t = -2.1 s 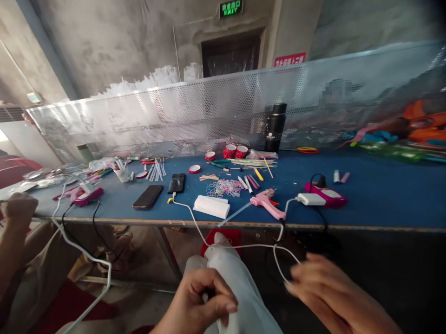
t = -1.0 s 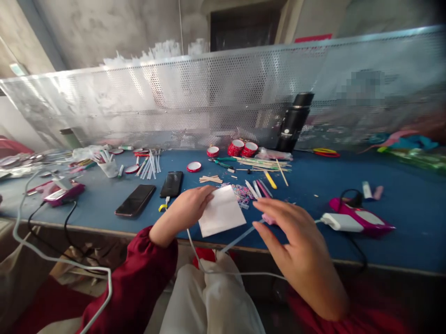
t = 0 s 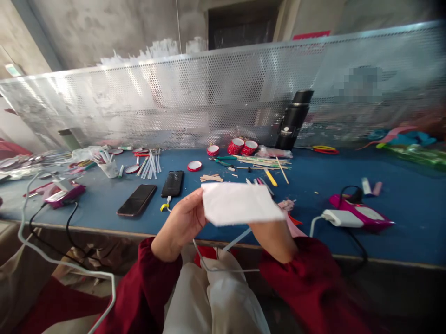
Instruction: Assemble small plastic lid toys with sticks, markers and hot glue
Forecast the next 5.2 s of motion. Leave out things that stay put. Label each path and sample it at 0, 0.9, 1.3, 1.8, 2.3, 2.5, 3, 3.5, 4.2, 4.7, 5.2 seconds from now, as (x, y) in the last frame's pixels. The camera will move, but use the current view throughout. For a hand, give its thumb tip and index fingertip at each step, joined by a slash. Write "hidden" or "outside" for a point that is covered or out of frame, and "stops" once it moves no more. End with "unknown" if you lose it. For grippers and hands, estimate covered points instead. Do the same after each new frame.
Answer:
white tissue paper roll: (240, 203) (222, 215) (219, 217) (221, 214) (225, 228) (223, 224) (223, 227) (228, 225) (221, 234) (218, 232) (213, 214)
left hand: (206, 190)/(217, 190) (211, 192)/(209, 182) (210, 199)/(209, 197) (216, 220)/(213, 199) (217, 232)/(214, 206) (216, 230)/(212, 205) (220, 233)/(214, 221) (220, 235)/(211, 204) (214, 227)/(210, 205) (213, 233)/(206, 212) (213, 225)/(222, 211)
right hand: (237, 204)/(239, 197) (241, 214)/(249, 193) (249, 218)/(242, 210) (249, 218)/(243, 199) (255, 205)/(254, 194) (255, 220)/(255, 192) (238, 233)/(234, 216) (245, 230)/(236, 209) (245, 231)/(239, 200) (233, 241)/(228, 219) (222, 212)/(219, 208)

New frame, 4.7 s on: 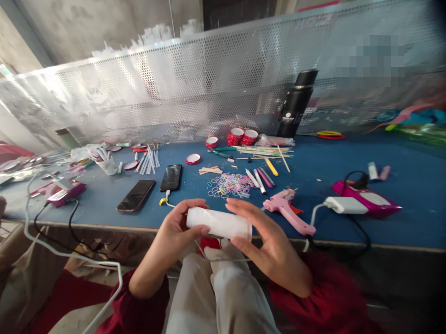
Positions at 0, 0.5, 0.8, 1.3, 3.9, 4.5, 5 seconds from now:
white tissue paper roll: (220, 224) (214, 206) (220, 207) stops
left hand: (210, 225)/(204, 204) (212, 217)/(221, 203) (216, 212)/(223, 197) (234, 224)/(228, 194) (166, 176)/(159, 164) (164, 176)/(157, 163) (160, 186)/(155, 168)
right hand: (232, 233)/(225, 211) (221, 204)/(218, 200) (233, 235)/(225, 225) (253, 246)/(242, 236) unknown

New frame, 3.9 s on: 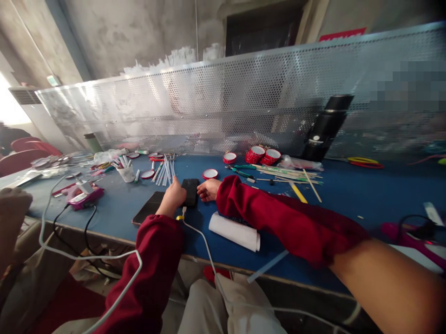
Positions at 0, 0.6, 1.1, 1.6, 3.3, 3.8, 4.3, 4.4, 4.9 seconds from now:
red lid with white inside: (210, 173) (210, 173) (210, 173) (209, 173) (218, 229) (236, 250) (250, 256) (242, 254) (244, 262)
left hand: (182, 191)/(176, 177) (180, 190)/(173, 175) (175, 201)/(172, 181) (188, 211)/(193, 194) (214, 220)/(210, 204) (241, 246)/(232, 220) (256, 257)/(241, 225) (244, 252)/(233, 223) (244, 253)/(234, 224)

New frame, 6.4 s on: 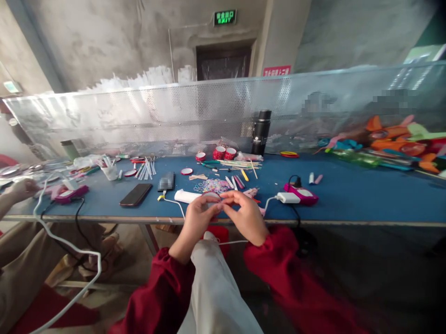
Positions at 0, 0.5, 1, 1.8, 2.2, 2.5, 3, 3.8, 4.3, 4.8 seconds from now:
red lid with white inside: (213, 201) (208, 211) (205, 227) (211, 242) (215, 246) (216, 247) (215, 247) (204, 234) (206, 237) (209, 245)
pale rubber band: (220, 199) (219, 222) (213, 240) (222, 243) (217, 248) (218, 249) (212, 250) (210, 242) (207, 238) (208, 247)
left hand: (222, 202)/(219, 200) (210, 217)/(214, 219) (210, 230)/(211, 234) (215, 235)/(206, 226) (217, 237)/(210, 229) (218, 238)/(209, 231) (215, 235)/(215, 226) (202, 224)/(199, 220) (204, 227)/(202, 222) (207, 230)/(207, 228)
right hand: (221, 203)/(220, 196) (227, 225)/(223, 229) (226, 253)/(212, 248) (210, 265)/(216, 222) (209, 269)/(214, 229) (208, 268)/(215, 230) (214, 254)/(214, 239) (218, 259)/(214, 250) (222, 248)/(220, 238) (221, 250)/(219, 235)

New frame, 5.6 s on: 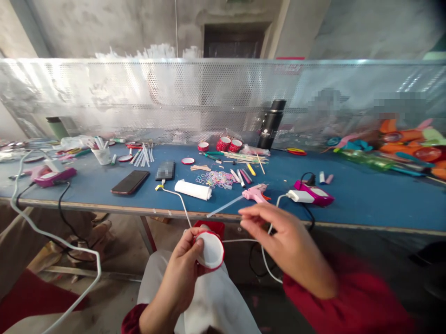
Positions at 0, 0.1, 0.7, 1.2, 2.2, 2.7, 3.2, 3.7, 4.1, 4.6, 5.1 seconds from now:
red lid with white inside: (209, 250) (209, 252) (218, 255) (216, 240) (224, 239) (215, 214) hidden hidden hidden hidden (224, 224)
pink rubber band: hidden hidden hidden (230, 171) (228, 170) (227, 170) (230, 171) (232, 169) (240, 162) (243, 203) (235, 225)
left hand: (205, 235)/(206, 233) (206, 236)/(206, 232) (217, 242)/(217, 234) (221, 231)/(220, 232) (232, 230)/(229, 232) (223, 206)/(223, 207) (228, 172)/(230, 173) (228, 169)/(231, 172) (223, 163)/(221, 167) (245, 201)/(242, 204) (236, 227)/(238, 230)
right hand: (242, 218)/(239, 214) (243, 201)/(241, 201) (229, 175)/(226, 176) (232, 170)/(233, 172) (228, 168)/(229, 168) (227, 167)/(229, 168) (225, 168)/(230, 167) (231, 166)/(234, 166) (243, 162)/(244, 164) (247, 201)/(246, 205) (239, 228)/(236, 232)

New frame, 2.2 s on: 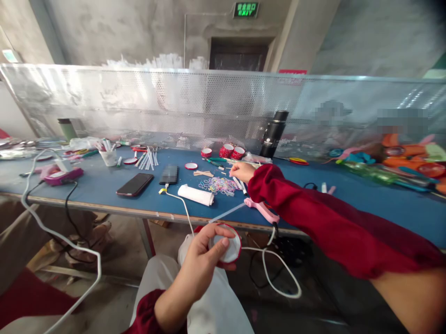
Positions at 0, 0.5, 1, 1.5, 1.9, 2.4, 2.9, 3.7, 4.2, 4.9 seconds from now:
red lid with white inside: (226, 245) (218, 219) hidden hidden hidden hidden (227, 231) (215, 212) (224, 223) (225, 228)
pink rubber band: (231, 176) (230, 177) (233, 178) (235, 176) (243, 170) (245, 210) (237, 232) (233, 224) (250, 225) (244, 240)
left hand: (235, 236)/(232, 238) (226, 213)/(226, 213) (231, 179)/(233, 180) (231, 176)/(234, 179) (226, 170)/(224, 174) (247, 209)/(244, 211) (238, 234)/(240, 237) (221, 216)/(227, 218) (223, 222)/(224, 210) (228, 218)/(219, 208)
right hand: (231, 175)/(232, 175) (230, 174)/(231, 175) (228, 175)/(233, 174) (234, 173)/(237, 173) (246, 170)/(247, 172) (249, 208)/(248, 213) (241, 235)/(238, 239) (254, 241)/(255, 255) (233, 240)/(252, 198) (227, 256)/(246, 212)

